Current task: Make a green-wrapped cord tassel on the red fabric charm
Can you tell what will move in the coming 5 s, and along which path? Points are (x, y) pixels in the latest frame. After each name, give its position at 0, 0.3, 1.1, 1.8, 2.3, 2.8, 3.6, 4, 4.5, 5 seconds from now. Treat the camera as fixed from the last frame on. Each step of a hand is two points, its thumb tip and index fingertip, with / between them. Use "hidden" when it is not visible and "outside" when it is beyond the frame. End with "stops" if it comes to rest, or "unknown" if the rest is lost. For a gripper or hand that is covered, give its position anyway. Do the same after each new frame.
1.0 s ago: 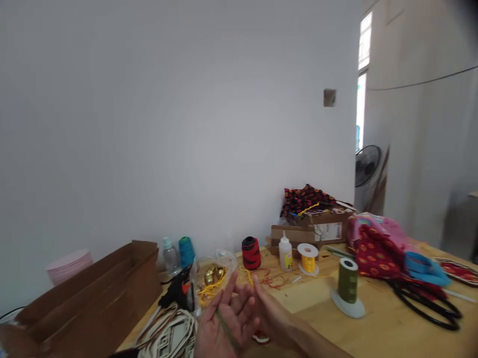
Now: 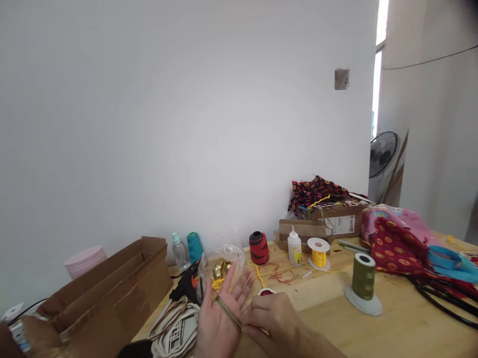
olive green thread bundle: (229, 313) (259, 341) (238, 328) (253, 334) (261, 344) (236, 327) (258, 342) (261, 345) stops
left hand: (209, 278)/(237, 261) (245, 284)/(274, 284) (212, 285)/(253, 272) (238, 284)/(270, 280) (248, 289)/(293, 311) (207, 285)/(248, 268) (243, 287)/(280, 294) (246, 289)/(291, 310) (243, 289)/(301, 329) (246, 291)/(303, 332)
right hand: (246, 326)/(247, 331) (248, 322)/(251, 318) (249, 318)/(247, 328) (249, 315)/(252, 316) (253, 310)/(253, 312) (251, 325)/(250, 334) (253, 310)/(255, 312) (255, 302)/(258, 305) (255, 311)/(256, 314) (254, 316)/(257, 323)

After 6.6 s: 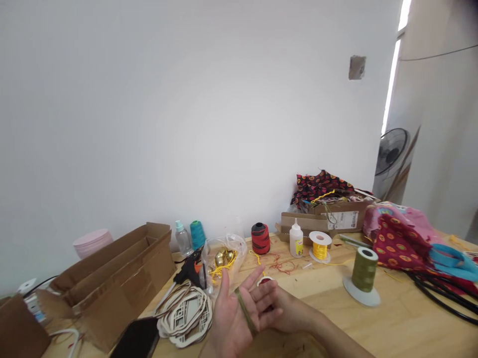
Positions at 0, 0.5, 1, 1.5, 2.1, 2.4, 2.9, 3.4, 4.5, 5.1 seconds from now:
olive green thread bundle: (246, 312) (230, 298) (236, 300) (256, 323) (256, 327) (255, 327) (255, 328) (257, 336) stops
left hand: (229, 270)/(266, 266) (208, 269)/(234, 254) (222, 265)/(247, 255) (255, 278)/(268, 304) (263, 288)/(280, 298) (263, 288)/(284, 298) (260, 286)/(280, 295) (273, 307)/(279, 311) (280, 336)/(297, 337) (277, 341)/(292, 351)
right hand: (256, 316)/(248, 315) (255, 323)/(252, 329) (251, 308)/(249, 311) (251, 303)/(254, 302) (252, 299)/(263, 305) (255, 298)/(264, 305) (255, 298)/(263, 305) (253, 298)/(257, 302) (251, 304)/(255, 307) (252, 303)/(255, 308)

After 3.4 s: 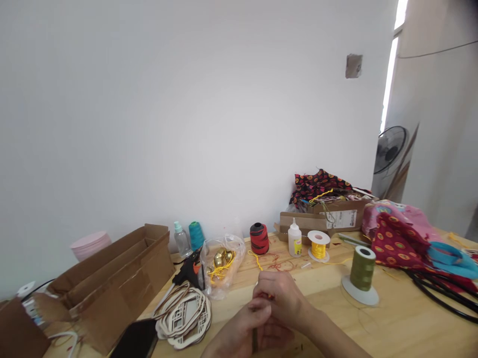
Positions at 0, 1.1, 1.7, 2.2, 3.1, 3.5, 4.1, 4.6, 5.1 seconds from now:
olive green thread bundle: (255, 336) (257, 338) (257, 338) (252, 334) (235, 304) (234, 303) (235, 301) (244, 311) (250, 325)
left hand: (270, 307)/(277, 311) (278, 336)/(294, 337) (275, 341)/(290, 351) (266, 324)/(275, 336) (234, 278)/(234, 264) (234, 278)/(235, 263) (230, 269)/(245, 264) (243, 271)/(261, 271) (253, 280)/(268, 294)
right hand: (251, 298)/(255, 302) (249, 305)/(253, 308) (250, 304)/(254, 309) (256, 304)/(258, 311) (253, 312)/(254, 319) (256, 316)/(260, 327) (256, 315)/(257, 323) (247, 316)/(249, 312) (247, 312)/(253, 309)

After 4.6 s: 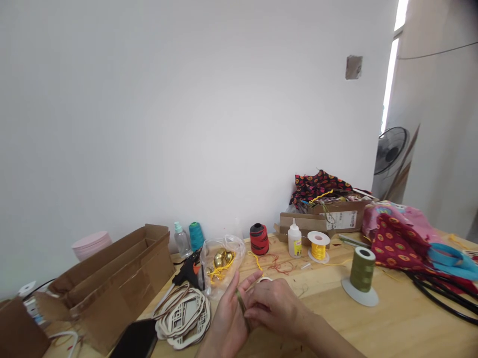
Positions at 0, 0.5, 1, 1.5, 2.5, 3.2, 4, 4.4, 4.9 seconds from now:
olive green thread bundle: (243, 311) (249, 326) (252, 330) (252, 338) (252, 337) (252, 338) (254, 342) (258, 322) (235, 308)
left hand: (242, 271)/(261, 271) (252, 280)/(267, 294) (259, 293)/(273, 297) (271, 327)/(270, 317) (277, 318)/(280, 314) (277, 319)/(281, 313) (279, 328)/(288, 326) (271, 352)/outside (236, 279)/(235, 264)
right hand: (246, 316)/(248, 312) (246, 312)/(252, 310) (253, 304)/(255, 306) (250, 304)/(252, 307) (248, 304)/(253, 304) (248, 304)/(253, 305) (248, 304)/(252, 305) (248, 305)/(252, 308) (254, 298)/(256, 308)

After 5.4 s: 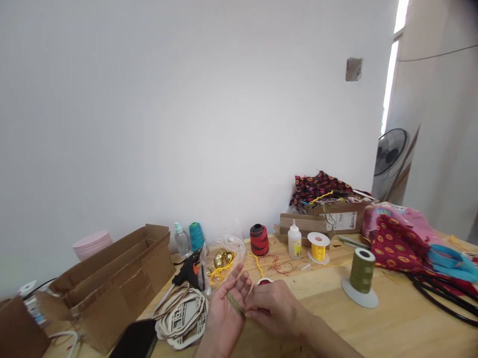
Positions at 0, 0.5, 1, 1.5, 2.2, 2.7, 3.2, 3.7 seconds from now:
olive green thread bundle: (236, 304) (242, 312) (250, 321) (245, 312) (241, 299) (239, 299) (247, 301) (244, 302)
left hand: (238, 279)/(239, 265) (244, 277)/(255, 272) (245, 277)/(266, 305) (248, 274)/(251, 309) (258, 287)/(260, 302) (257, 287)/(259, 300) (264, 292)/(265, 307) (265, 293)/(262, 306)
right hand: (249, 313)/(250, 317) (248, 303)/(244, 309) (248, 297)/(251, 301) (254, 282)/(258, 290) (277, 253)/(280, 263) (278, 252)/(282, 262) (309, 234)/(321, 249) (317, 219)/(327, 229)

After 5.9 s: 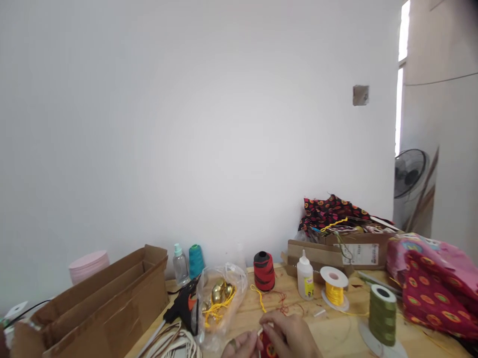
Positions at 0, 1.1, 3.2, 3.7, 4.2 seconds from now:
olive green thread bundle: (235, 345) (231, 343) outside outside outside
right hand: (265, 324)/(260, 330) (251, 354)/(245, 316) outside outside outside

